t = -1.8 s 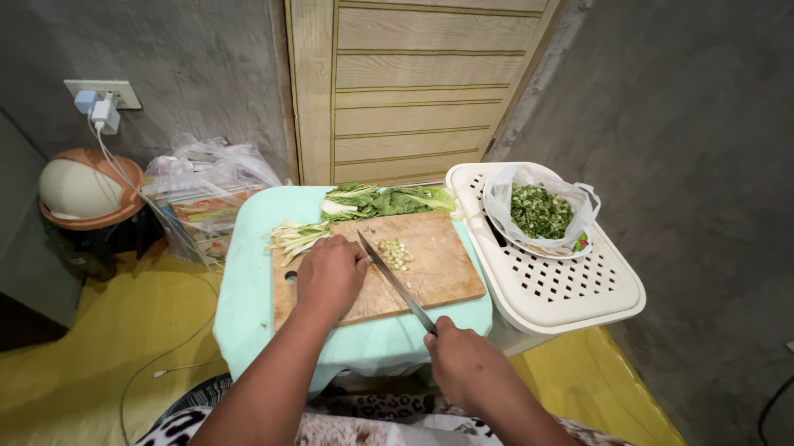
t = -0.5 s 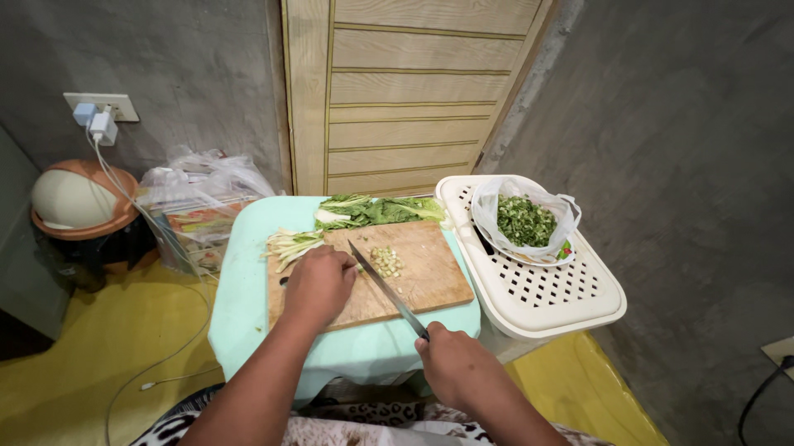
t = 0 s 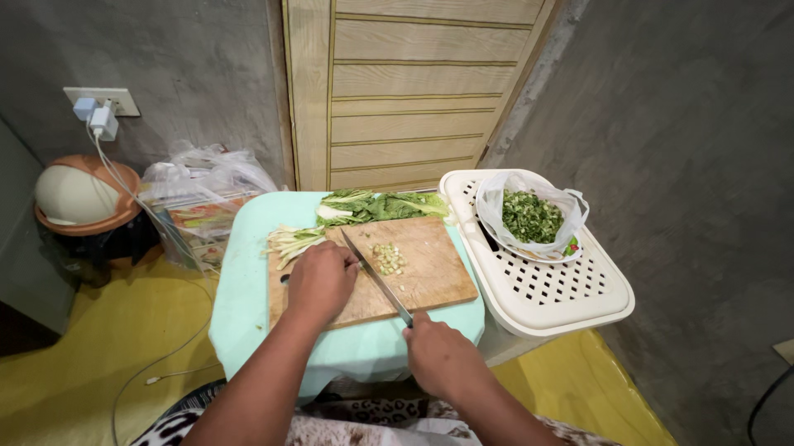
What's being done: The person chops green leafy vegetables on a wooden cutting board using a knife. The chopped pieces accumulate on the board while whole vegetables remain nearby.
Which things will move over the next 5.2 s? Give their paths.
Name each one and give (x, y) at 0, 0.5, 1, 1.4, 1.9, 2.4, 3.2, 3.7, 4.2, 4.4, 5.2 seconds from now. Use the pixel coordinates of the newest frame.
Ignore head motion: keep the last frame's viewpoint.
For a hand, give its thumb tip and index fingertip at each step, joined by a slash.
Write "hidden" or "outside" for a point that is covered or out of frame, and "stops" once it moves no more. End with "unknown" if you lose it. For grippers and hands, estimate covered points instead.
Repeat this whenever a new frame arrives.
kitchen knife with black handle: (383, 286) (402, 290) (398, 298) (386, 292) (401, 288) (393, 295) (399, 287) (395, 295) (379, 287) (376, 282) (392, 293)
right hand: (409, 330)/(420, 334) (431, 333)/(444, 340) (427, 342)/(442, 354) (410, 336)/(423, 341) (428, 329)/(441, 338) (423, 339)/(437, 350) (425, 330)/(438, 338) (424, 338)/(438, 349) (408, 332)/(421, 339) (404, 327)/(417, 334) (422, 336)/(437, 351)

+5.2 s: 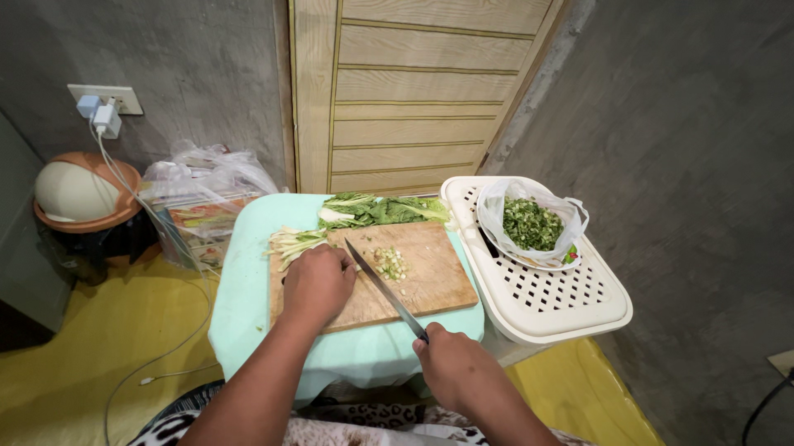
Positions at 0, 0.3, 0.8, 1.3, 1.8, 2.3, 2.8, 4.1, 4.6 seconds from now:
kitchen knife with black handle: (391, 296) (388, 295) (390, 298) (398, 291) (391, 298) (374, 287) (379, 288) (387, 292) (376, 287)
right hand: (420, 339)/(434, 355) (416, 340)/(429, 350) (420, 344)/(433, 352) (425, 334)/(438, 340) (421, 344)/(435, 355) (399, 334)/(411, 341) (409, 333)/(422, 340) (418, 337)/(433, 342) (406, 333)/(418, 342)

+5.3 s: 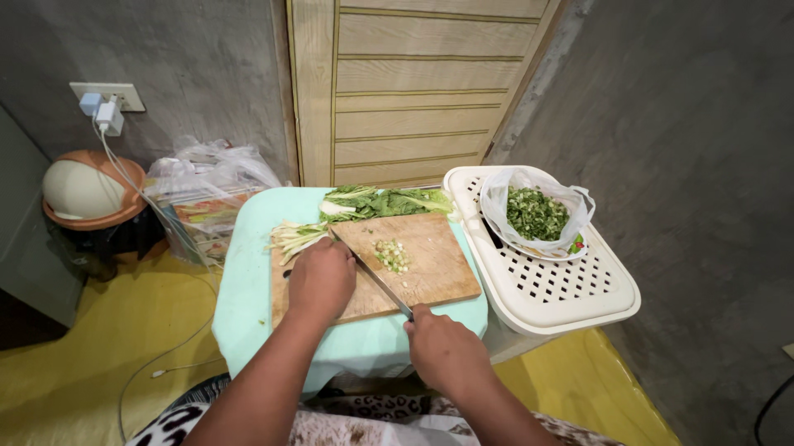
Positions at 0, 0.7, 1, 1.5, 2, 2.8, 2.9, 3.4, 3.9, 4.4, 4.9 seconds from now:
kitchen knife with black handle: (377, 280) (393, 284) (393, 291) (378, 281) (387, 284) (390, 282) (390, 283) (387, 290) (375, 281) (376, 279) (397, 282)
right hand: (411, 324)/(423, 331) (422, 328)/(437, 340) (423, 333)/(438, 343) (409, 325)/(420, 332) (422, 328)/(436, 333) (422, 328)/(436, 331) (423, 330)/(437, 334) (424, 333)/(436, 339) (407, 326)/(418, 330) (408, 323)/(420, 326) (428, 327)/(442, 333)

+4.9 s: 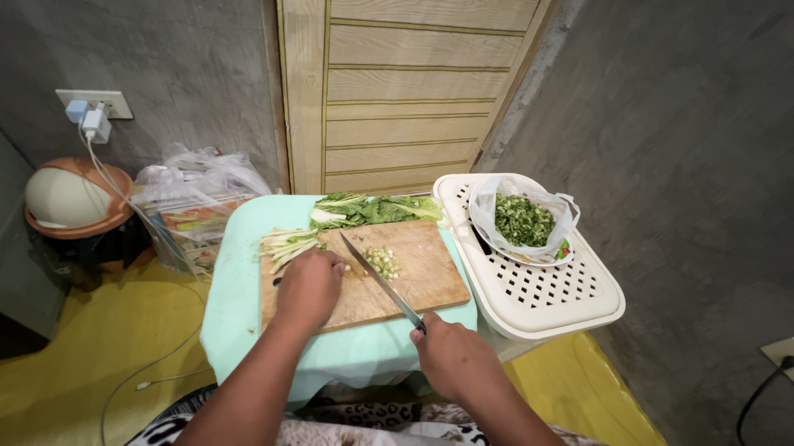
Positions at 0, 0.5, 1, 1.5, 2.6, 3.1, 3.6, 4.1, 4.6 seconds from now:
kitchen knife with black handle: (387, 287) (381, 297) (370, 291) (400, 290) (394, 290) (403, 286) stops
small bunch of white vegetable stalks: hidden hidden hidden hidden hidden hidden hidden (323, 245) (314, 229)
left hand: (343, 264)/(341, 267) (346, 269)/(339, 271) (346, 268)/(339, 271) (348, 268)/(343, 269) (296, 257)/(301, 246) (301, 259)/(307, 251) (304, 260)/(308, 252) (315, 254)/(316, 244) (321, 234)/(314, 228)
right hand: (417, 332)/(432, 338) (413, 339)/(428, 350) (400, 335)/(412, 342) (425, 332)/(438, 343) (419, 333)/(431, 342) (424, 328)/(439, 341) stops

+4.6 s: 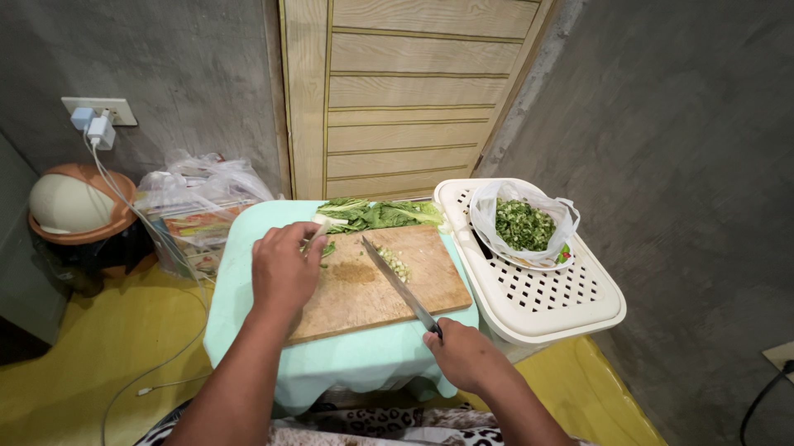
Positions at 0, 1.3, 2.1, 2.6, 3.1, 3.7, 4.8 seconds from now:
kitchen knife with black handle: (404, 292) (404, 291) (408, 284) (407, 284) (397, 291) (390, 294) (388, 288)
small bunch of white vegetable stalks: (316, 234) (350, 273) (358, 276) (355, 278) (359, 274) stops
left hand: (324, 239)/(317, 233) (355, 282)/(347, 274) (357, 282)/(355, 276) (349, 281)/(346, 279) (358, 278)/(353, 274) stops

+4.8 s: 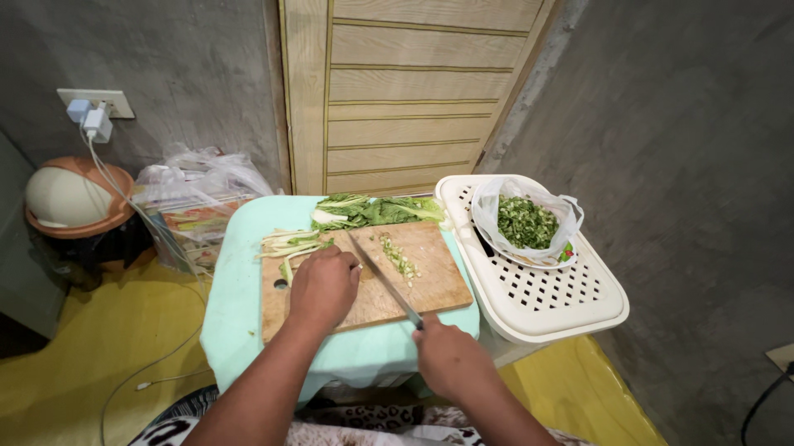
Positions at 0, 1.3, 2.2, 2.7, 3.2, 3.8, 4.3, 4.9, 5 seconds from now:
right hand: (419, 331)/(429, 338) (410, 328)/(422, 331) (428, 338)/(442, 348) (409, 328)/(422, 333) (431, 337)/(444, 345) (426, 341)/(439, 349) (410, 334)/(420, 336) (429, 335)/(441, 343) (428, 335)/(440, 342)

